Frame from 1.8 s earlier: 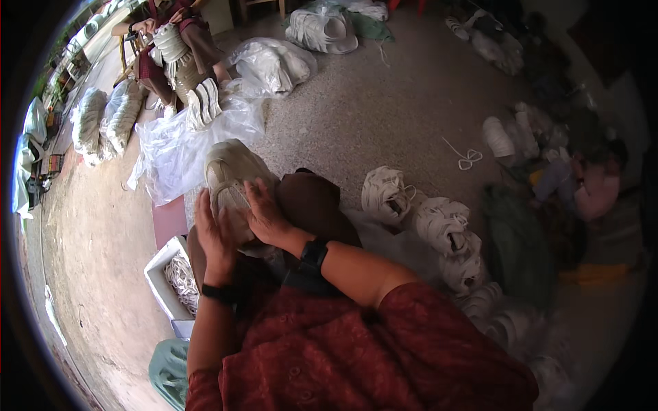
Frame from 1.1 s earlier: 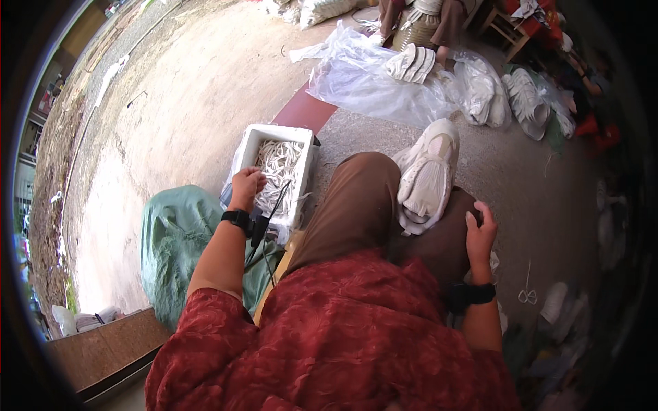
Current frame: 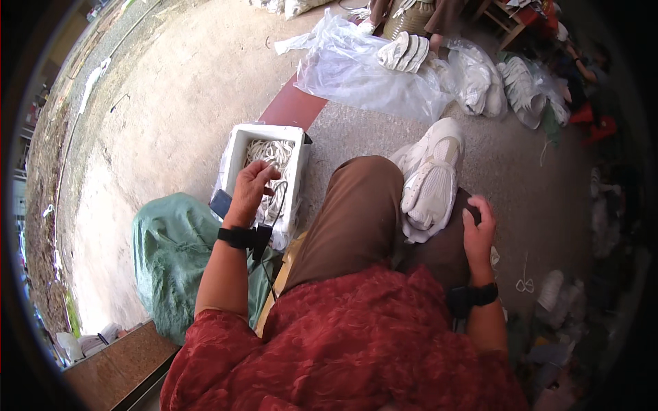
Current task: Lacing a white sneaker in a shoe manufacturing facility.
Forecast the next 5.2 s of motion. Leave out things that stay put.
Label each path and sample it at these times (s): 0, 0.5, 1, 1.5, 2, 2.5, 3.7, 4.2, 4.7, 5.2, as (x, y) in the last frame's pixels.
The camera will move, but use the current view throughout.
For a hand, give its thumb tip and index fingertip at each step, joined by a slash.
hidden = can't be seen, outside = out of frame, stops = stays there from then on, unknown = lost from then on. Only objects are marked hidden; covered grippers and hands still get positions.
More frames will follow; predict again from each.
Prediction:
white sneaker upper: (433, 178) (433, 178) (436, 174) (426, 172) (419, 169) (420, 170) (427, 173) stops
white shoelace: (269, 166) (427, 200) (421, 195) (425, 178) (422, 164) (424, 166) (427, 166) (430, 163) (474, 207) (435, 167)
left hand: (272, 167)/(275, 172) (395, 190)/(388, 194) (429, 181)/(431, 162) (425, 179)/(421, 177) (415, 163)/(408, 160) (417, 165)/(413, 161) (387, 162)/(389, 150) (250, 104)/(252, 109) (127, 154)/(131, 153) (244, 183)/(238, 195)
right hand: (467, 213)/(470, 201) (445, 222)/(437, 220) (429, 199)/(428, 200) (433, 174)/(434, 178) (426, 170)/(429, 172) (432, 167)/(432, 171) (455, 178)/(455, 179) (488, 181)/(486, 180) (604, 332)/(607, 331) (491, 220)/(494, 228)

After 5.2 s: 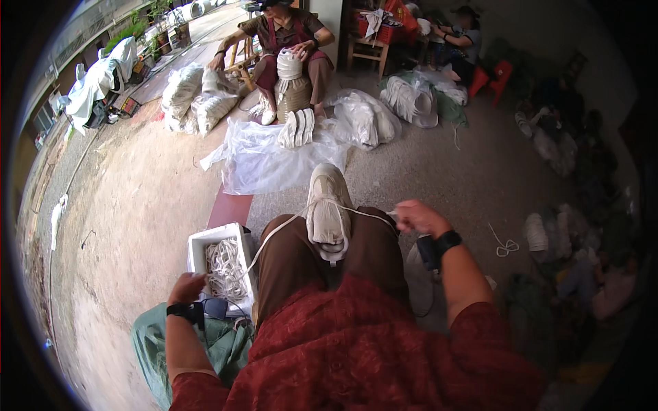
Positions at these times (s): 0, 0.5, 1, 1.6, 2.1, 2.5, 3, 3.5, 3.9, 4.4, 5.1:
white shoelace: (327, 201) (320, 208) (316, 205) (322, 204) (322, 201) (318, 207) (314, 207) (305, 208) (297, 200) (317, 204) (320, 203)
left hand: (204, 273)/(203, 284) (315, 227)/(324, 217) (321, 213)/(326, 209) (322, 215)/(321, 215) (327, 210)/(317, 209) (337, 265)/(336, 262) (306, 229)/(308, 234) (236, 217)/(238, 222) (298, 210)/(298, 213) (311, 198)/(308, 199) (313, 202)/(314, 198)
right hand: (397, 213)/(404, 218) (340, 195)/(344, 198) (329, 200)/(334, 200) (332, 211)/(331, 208) (334, 207)/(330, 207) (334, 207)/(332, 206) (327, 229)/(326, 226) (328, 207)/(326, 209) (323, 211)/(319, 204) (325, 206)/(322, 198) (327, 206)/(323, 199)

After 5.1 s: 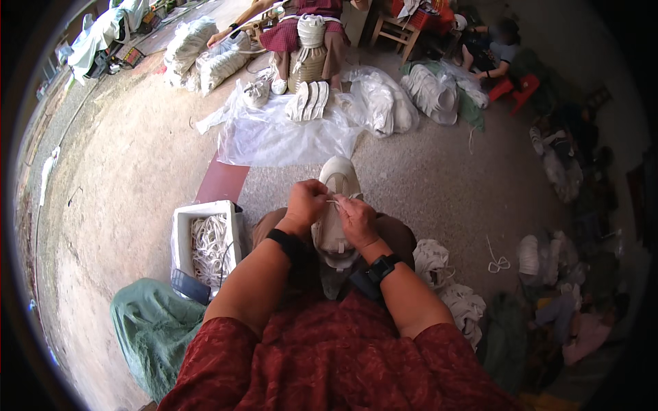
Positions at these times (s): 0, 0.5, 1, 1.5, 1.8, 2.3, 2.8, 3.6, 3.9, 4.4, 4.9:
white sneaker upper: (334, 207) (335, 206) (336, 209) (335, 206) (334, 207) (349, 220) (349, 220) (349, 220) (334, 209) (339, 215) (337, 207)
white shoelace: (332, 200) (332, 196) (334, 195) (329, 201) (328, 203) (349, 270) (373, 272) (351, 250) (381, 257) hidden (318, 234)
left hand: (323, 197)/(326, 192) (324, 196)/(317, 199) (325, 203)/(322, 204) (320, 208)/(323, 204) (319, 207)/(319, 203) (347, 251)/(352, 245) (380, 304)/(385, 298) (351, 270)/(356, 265) (335, 250)/(337, 229) (358, 219)/(355, 195) (352, 256)/(350, 250)
right hand: (339, 206)/(337, 197) (336, 201)/(334, 197) (336, 201)/(336, 196) (333, 211)/(334, 206) (327, 225)/(329, 223) (368, 299)/(378, 311) (384, 264)/(365, 260) (344, 268)/(344, 284) (427, 191)/(412, 206) unknown

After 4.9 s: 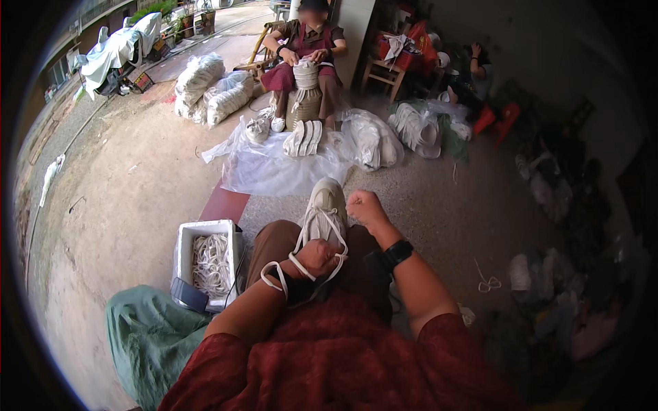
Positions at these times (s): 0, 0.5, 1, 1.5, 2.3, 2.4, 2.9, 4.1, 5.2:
white shoelace: (308, 241) (307, 238) (306, 237) (303, 239) (284, 256) (285, 256) (329, 248) (321, 217) (316, 217)
left hand: (337, 260)/(336, 255) (333, 248)/(335, 260) (335, 247)/(332, 259) (340, 253)/(338, 256) (345, 257)/(338, 266) (346, 255)/(339, 266) (359, 272)/(351, 267) (279, 220)/(275, 208) (170, 250)/(170, 250)
right hand: (346, 207)/(348, 207) (331, 218)/(334, 218) (334, 213)/(334, 212) (328, 208)/(331, 215) (322, 204)/(319, 205) (322, 204)/(319, 205) (337, 222)/(337, 221) (344, 230)/(349, 221) (453, 242)/(452, 244)

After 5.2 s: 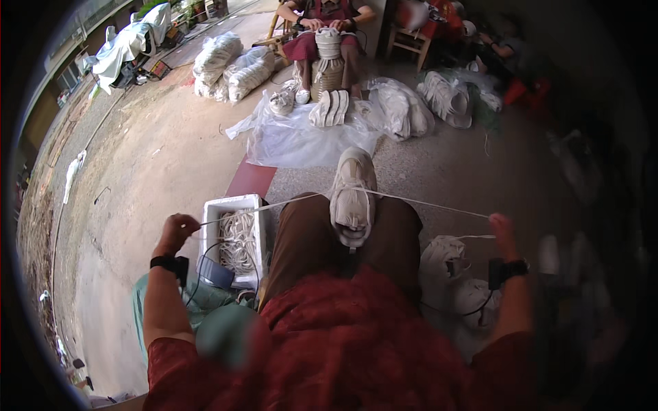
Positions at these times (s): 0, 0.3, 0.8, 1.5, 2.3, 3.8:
white shoelace: (350, 189) (358, 192) (348, 192) (366, 188) (350, 196) (350, 190)
left hand: (197, 227)/(196, 227) (132, 256)/(132, 256) (194, 244)/(195, 252) (352, 197)/(351, 194) (247, 203)/(245, 207) (326, 219)/(322, 220)
right hand: (490, 221)/(489, 223) (560, 256)/(559, 258) (477, 247)/(479, 251) (378, 210)/(376, 212) (366, 190)/(369, 193) (366, 196)/(367, 194)

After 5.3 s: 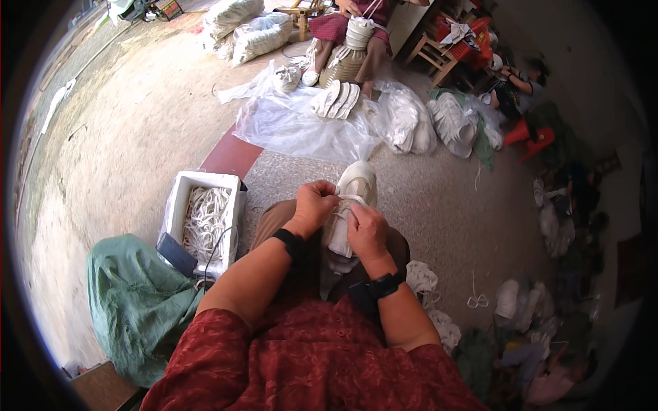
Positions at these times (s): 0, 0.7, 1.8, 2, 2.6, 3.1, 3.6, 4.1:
white shoelace: (345, 199) (349, 203) (339, 205) (336, 209) (363, 229) (346, 210) (351, 210) (351, 213)
left hand: (337, 199)/(335, 196) (337, 200)/(338, 199) (331, 212)/(332, 209) (331, 212)/(332, 209) (328, 214)/(328, 212) (201, 216)/(209, 208) (338, 207)/(336, 200) (343, 200)/(336, 207)
right hand: (352, 214)/(352, 211) (350, 214)/(353, 212) (340, 214)/(344, 211) (340, 224)/(340, 222) (408, 253)/(407, 260) (424, 251)/(425, 245) (362, 216)/(364, 213) (362, 228)/(368, 226)

